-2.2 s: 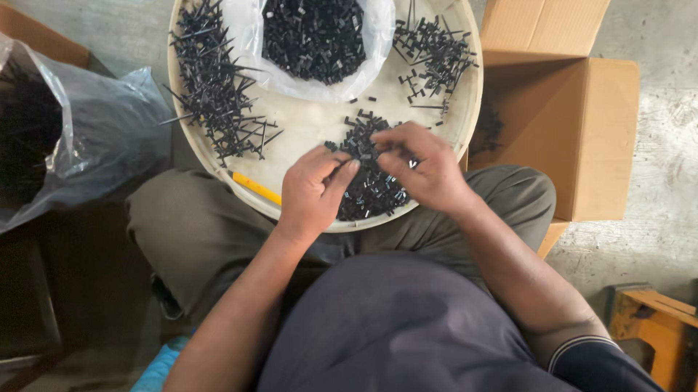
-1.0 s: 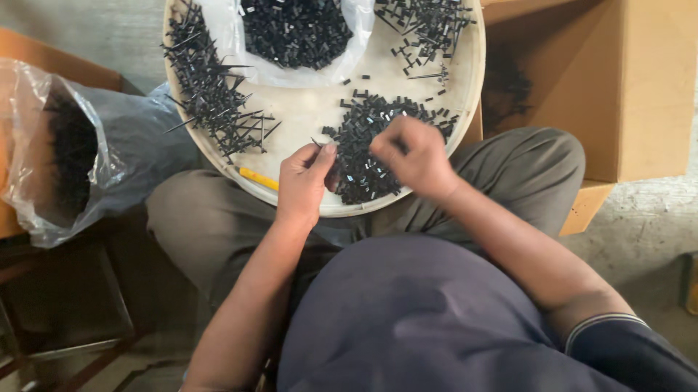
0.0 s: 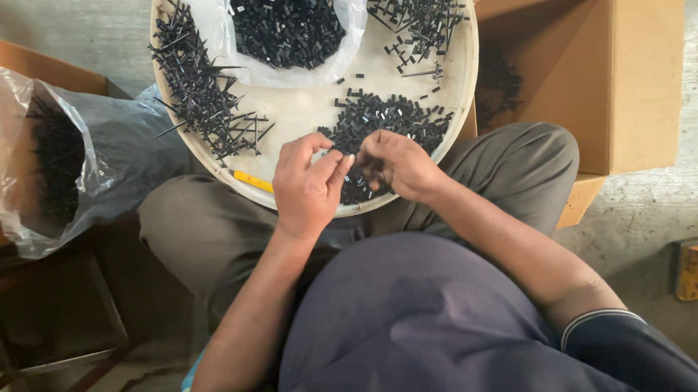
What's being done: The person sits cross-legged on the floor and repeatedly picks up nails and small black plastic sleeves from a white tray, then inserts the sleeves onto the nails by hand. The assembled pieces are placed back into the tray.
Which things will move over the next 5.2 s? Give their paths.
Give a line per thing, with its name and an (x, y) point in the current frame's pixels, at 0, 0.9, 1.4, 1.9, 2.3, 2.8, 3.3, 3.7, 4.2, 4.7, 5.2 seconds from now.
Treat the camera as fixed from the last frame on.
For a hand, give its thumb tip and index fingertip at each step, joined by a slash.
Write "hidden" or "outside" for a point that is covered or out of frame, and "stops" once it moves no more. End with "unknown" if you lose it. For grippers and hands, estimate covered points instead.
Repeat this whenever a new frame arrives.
black nail with sleeves: (351, 158) (304, 171) hidden hidden hidden hidden hidden hidden hidden hidden hidden
black nail with sleeves: (422, 73) (416, 77) (386, 123) (358, 153) (356, 149) (312, 139) (350, 149) (354, 151) (297, 157) hidden hidden
black nail with sleeves: hidden hidden hidden (399, 53) (399, 53) (399, 53) (399, 53) (399, 53) (399, 53) (392, 52) (344, 144)
left hand: (350, 157)/(339, 155) (310, 143)/(310, 144) (360, 162)/(348, 140) (356, 160)/(352, 157) (351, 152)/(346, 150) (324, 134)/(329, 158) (349, 145)/(344, 155) (350, 149)/(340, 151) (295, 131)/(304, 150) (308, 140)/(307, 145) (356, 154)/(351, 143)
right hand: (373, 137)/(369, 150) (428, 74)/(442, 71) (399, 115)/(405, 117) (364, 146)/(373, 146) (383, 136)/(379, 141) (364, 150)/(373, 149) (359, 151)/(360, 150) (377, 140)/(372, 147) (362, 166)/(368, 169) (392, 64)/(402, 56) (359, 148)/(357, 138)

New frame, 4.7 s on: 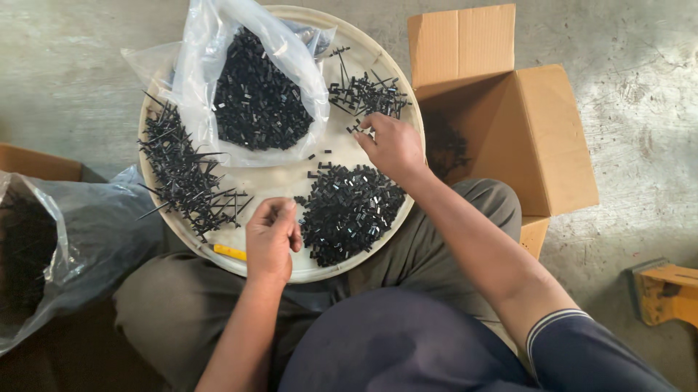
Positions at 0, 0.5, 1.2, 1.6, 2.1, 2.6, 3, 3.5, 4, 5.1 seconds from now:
black nail with sleeves: (358, 127) (323, 206) (325, 207) (330, 205) (289, 203) (321, 207) (334, 224) (326, 224) (280, 213) hidden
tangled bunch of black sleeved nails: (371, 96) (371, 96) (371, 96) (371, 96) (371, 96) (371, 96) (371, 96) (371, 96) (371, 96) (364, 113)
left hand: (291, 204)/(290, 208) (334, 212)/(330, 203) (324, 205)/(324, 206) (325, 208)/(318, 209) (306, 194)/(306, 217) (323, 203)/(317, 215) (342, 218)/(328, 230) (331, 216)/(319, 223) (276, 193)/(280, 209) (282, 204)/(291, 198)
right hand: (359, 136)/(366, 129) (337, 207)/(334, 199) (335, 205)/(340, 203) (355, 193)/(350, 196) (339, 213)/(346, 211) (331, 210)/(335, 213) (335, 192)/(342, 209) (330, 224)/(334, 229) (342, 204)/(352, 205) (376, 115)/(372, 90)

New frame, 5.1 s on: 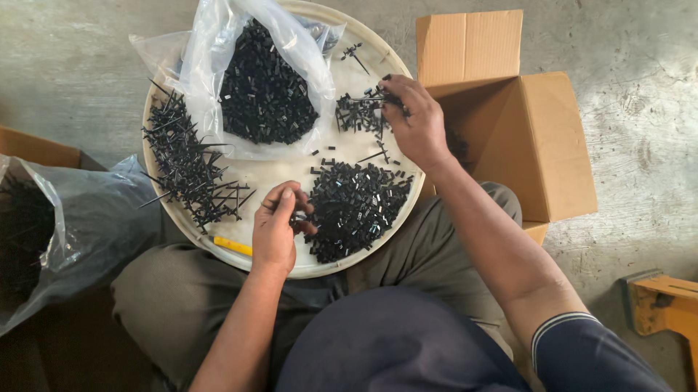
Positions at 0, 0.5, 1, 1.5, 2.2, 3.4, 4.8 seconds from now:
tangled bunch of black sleeved nails: (376, 107) (359, 128) stops
black nail with sleeves: (390, 100) (368, 171) (359, 207) (341, 194) (343, 197) (332, 211) hidden
left hand: (289, 194)/(298, 188) (336, 201)/(332, 186) (354, 217)/(354, 203) (333, 199)/(329, 197) (337, 200)/(331, 197) (341, 199)/(332, 200) (329, 201)/(323, 187)
right hand: (387, 109)/(385, 84) (367, 183)/(375, 155) (357, 225)/(336, 176) (354, 206)/(341, 177) (364, 186)/(357, 189) (364, 177)/(361, 185) (349, 182)/(365, 182)

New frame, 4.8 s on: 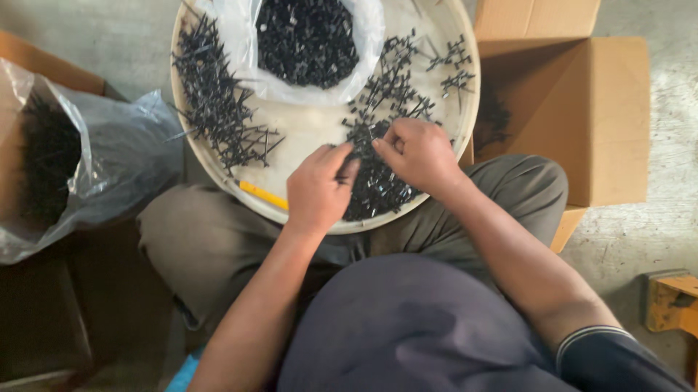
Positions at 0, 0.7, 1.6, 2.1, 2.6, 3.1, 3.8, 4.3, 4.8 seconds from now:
black nail with sleeves: (369, 139) (359, 159) (316, 149) (354, 160) (357, 175) (324, 162) hidden hidden hidden
black nail with sleeves: hidden hidden hidden hidden hidden hidden (412, 103) (398, 192) (380, 178)
bunch of thin black nails: hidden hidden hidden hidden hidden hidden (311, 175) (319, 176) (328, 176)
left hand: (353, 164)/(348, 148) (359, 161)/(354, 161) (331, 143)/(332, 165) (357, 155)/(345, 166) (363, 161)/(350, 166) (333, 159)/(322, 176) (333, 159)/(326, 173) (401, 192)/(394, 186) (358, 166)/(361, 159)
right hand: (376, 145)/(393, 146) (370, 159)/(369, 154) (371, 172)/(380, 171) (366, 164)/(367, 167) (373, 166)/(371, 175) (351, 191)/(362, 187) (419, 110)/(429, 112) (402, 178)/(411, 178) (407, 139)/(399, 145)

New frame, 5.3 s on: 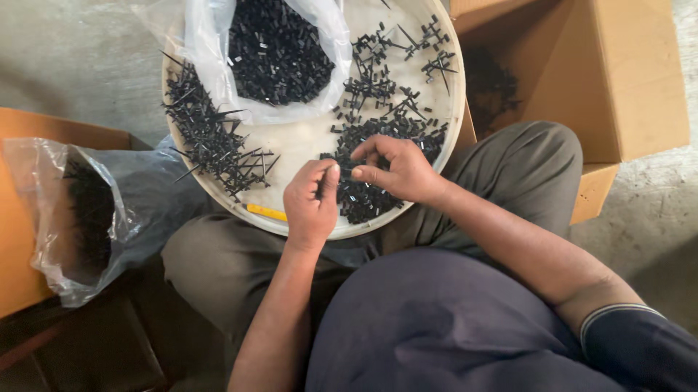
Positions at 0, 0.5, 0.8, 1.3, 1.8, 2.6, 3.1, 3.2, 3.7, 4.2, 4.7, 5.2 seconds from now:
black nail with sleeves: (342, 167) (350, 163) (338, 173) (317, 171) (342, 198) hidden hidden hidden hidden hidden hidden hidden
bunch of thin black nails: (322, 187) (328, 197) (318, 184) (312, 181) (338, 207) (277, 183) (157, 168) (158, 158) (199, 126) hidden hidden hidden
black nail with sleeves: hidden hidden hidden hidden hidden hidden hidden hidden hidden hidden (415, 126) (384, 157)
left hand: (338, 164)/(336, 164) (343, 167)/(339, 165) (332, 165)/(330, 171) (329, 161)/(329, 171) (356, 175)/(344, 179) (283, 158)/(288, 172) (154, 146)/(158, 153) (164, 140)/(162, 146) (261, 154)/(205, 116) (279, 160)/(225, 126) (335, 175)/(319, 160) (353, 181)/(338, 160)
right hand: (357, 171)/(359, 156) (376, 149)/(372, 158) (353, 173)/(363, 171) (365, 155)/(359, 154) (360, 144)/(369, 159) (351, 174)/(363, 176) (407, 140)/(405, 146) (407, 140)/(405, 148) (388, 153)/(384, 161) (398, 138)/(388, 144) (403, 133)/(412, 121) (379, 156)/(390, 154)

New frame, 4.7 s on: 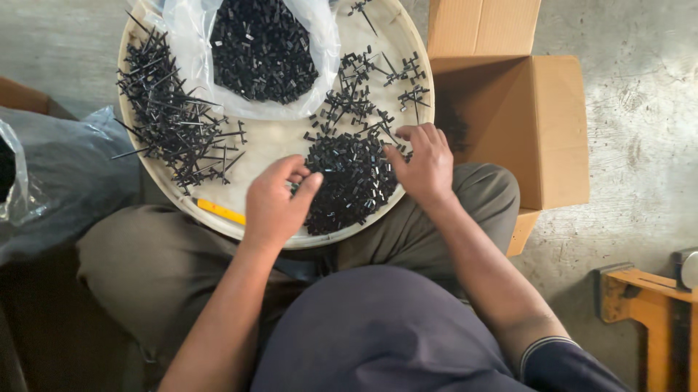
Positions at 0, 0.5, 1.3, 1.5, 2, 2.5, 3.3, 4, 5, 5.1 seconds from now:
black nail with sleeves: (399, 146) (372, 168) (336, 171) (342, 182) (334, 177) (301, 161) (344, 184) (297, 173) hidden hidden
black nail with sleeves: hidden hidden (381, 122) (381, 122) (381, 122) (381, 122) (381, 122) (381, 122) (360, 161) (347, 173)
left hand: (319, 178)/(303, 161) (338, 187)/(328, 163) (334, 179)/(332, 178) (345, 186)/(339, 183) (330, 172)/(326, 180) (315, 159)/(306, 186) (349, 184)/(337, 190) (307, 167)/(302, 189) (335, 174)/(337, 159) (346, 184)/(340, 167)
right hand: (387, 151)/(397, 141) (368, 167)/(379, 167) (349, 174)/(345, 169) (358, 147)/(361, 161) (343, 185)/(351, 178) (361, 160)/(363, 163) (347, 158)/(348, 174) (334, 198)/(341, 193) (366, 167)/(368, 161) (359, 174)/(359, 168)

